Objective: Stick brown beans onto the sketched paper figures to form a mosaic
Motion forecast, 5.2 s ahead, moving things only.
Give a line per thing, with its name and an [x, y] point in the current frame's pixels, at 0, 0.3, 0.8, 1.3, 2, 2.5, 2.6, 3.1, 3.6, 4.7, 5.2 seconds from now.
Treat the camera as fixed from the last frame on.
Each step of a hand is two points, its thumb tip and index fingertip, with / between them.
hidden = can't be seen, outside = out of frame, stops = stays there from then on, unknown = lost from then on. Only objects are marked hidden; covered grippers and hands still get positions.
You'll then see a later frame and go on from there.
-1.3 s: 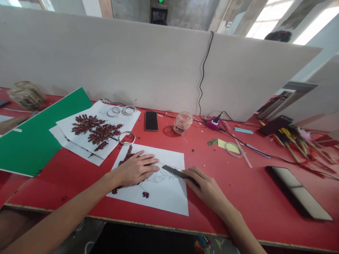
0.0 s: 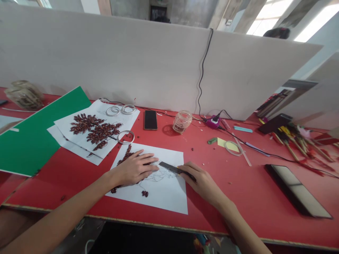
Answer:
yellow utility knife: [177, 171] [177, 172] [174, 176] [172, 178] [173, 179] [177, 178] [177, 178] [175, 179] [177, 178] [181, 173] [181, 171]
left hand: [150, 172]/[159, 170] [151, 172]/[159, 169] [150, 169]/[158, 162] [148, 167]/[156, 165] [148, 167]/[157, 165] [147, 168]/[157, 168] [147, 168]/[157, 168] [148, 169]/[157, 168] [148, 169]/[157, 168] [154, 165]/[157, 166] [160, 162]/[158, 164]
right hand: [183, 172]/[177, 169] [182, 174]/[176, 171] [181, 180]/[175, 176] [183, 187]/[170, 180] [183, 187]/[172, 181] [185, 182]/[177, 177] [183, 181]/[175, 176] [182, 183]/[173, 179] [183, 182]/[175, 178] [186, 176]/[180, 173] [186, 172]/[180, 170]

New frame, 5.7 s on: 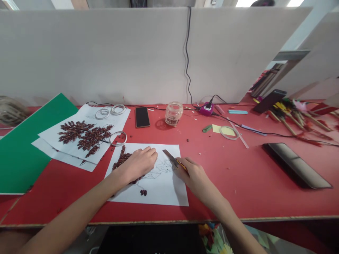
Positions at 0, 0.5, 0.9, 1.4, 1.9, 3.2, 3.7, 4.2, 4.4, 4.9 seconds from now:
yellow utility knife: [177, 164] [177, 163] [178, 163] [177, 164] [189, 141] [187, 148] stops
thin white tape roll: [118, 139] [118, 139] [118, 139] [118, 139] [118, 139] [145, 140] [146, 140] [144, 144] [142, 146] [129, 133]
left hand: [153, 158]/[152, 162] [154, 159]/[153, 161] [150, 164]/[148, 168] unknown
right hand: [180, 165]/[176, 169] [179, 165]/[176, 169] [180, 165]/[177, 170] [180, 166]/[175, 167] [189, 144]/[186, 141] [151, 142]/[152, 144] [153, 142]/[155, 135] [151, 144]/[151, 144] [150, 144]/[150, 146] [151, 148]/[149, 145]

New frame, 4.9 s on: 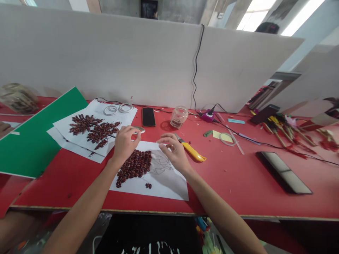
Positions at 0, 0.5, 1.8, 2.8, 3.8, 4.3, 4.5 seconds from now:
thin white tape roll: [137, 131] [129, 133] stops
left hand: [140, 134]/[142, 135] [159, 141]/[160, 143] [161, 161]/[160, 163] [161, 160]/[161, 162] [160, 160]/[159, 150] [156, 158]/[161, 159] [154, 168]/[159, 167]
right hand: [160, 146]/[158, 143] [165, 158]/[160, 143] [173, 155]/[166, 148] [169, 171]/[160, 169] [172, 169]/[160, 169] [188, 151]/[187, 145] [191, 149]/[187, 146]

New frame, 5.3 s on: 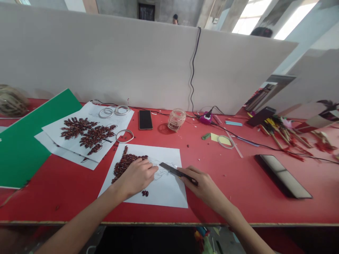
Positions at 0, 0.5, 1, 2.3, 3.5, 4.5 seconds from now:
yellow utility knife: [178, 173] [178, 174] [177, 175] [170, 178] [184, 177] [176, 186]
right hand: [184, 176]/[176, 170] [183, 176]/[176, 170] [183, 178]/[174, 171] [185, 188]/[169, 182] [191, 180]/[178, 172] [180, 191]/[171, 179]

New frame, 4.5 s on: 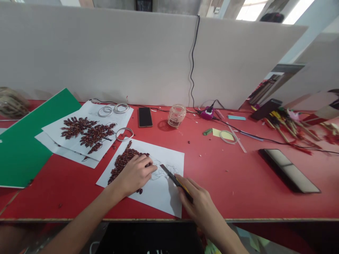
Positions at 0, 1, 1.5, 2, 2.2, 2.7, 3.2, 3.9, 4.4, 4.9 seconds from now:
yellow utility knife: [177, 183] [177, 181] [177, 180] [177, 177] [177, 175] [192, 150] [189, 143] stops
thin white tape roll: [124, 134] [124, 134] [124, 134] [124, 134] [125, 133] [133, 129] [156, 139] [153, 140] [154, 142] [154, 143]
left hand: [150, 170]/[155, 170] [156, 164]/[155, 166] unknown
right hand: [181, 187]/[172, 175] [181, 184]/[172, 180] [181, 182]/[173, 178] [183, 174]/[178, 174] [182, 170]/[179, 175] [194, 150]/[192, 154] [163, 144]/[159, 134] [162, 144]/[163, 145] [161, 146]/[160, 145] [161, 146]/[160, 148]

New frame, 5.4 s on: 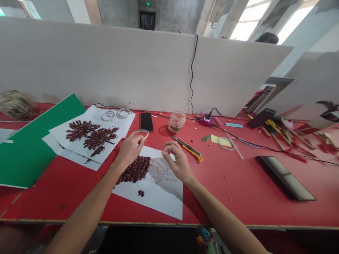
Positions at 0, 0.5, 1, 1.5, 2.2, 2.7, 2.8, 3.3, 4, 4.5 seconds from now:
thin white tape roll: [140, 135] [150, 142] stops
left hand: [144, 141]/[146, 144] [158, 146]/[158, 148] [158, 148]/[157, 150] [153, 148]/[156, 149] [156, 156]/[155, 158] [159, 163]/[153, 162] stops
right hand: [164, 153]/[162, 153] [165, 158]/[160, 148] [163, 153]/[163, 154] [164, 160]/[166, 164] [162, 170]/[161, 171] [162, 169]/[162, 171] [162, 169]/[162, 171] [168, 171]/[161, 172] [170, 178]/[161, 171] [171, 182]/[164, 180]

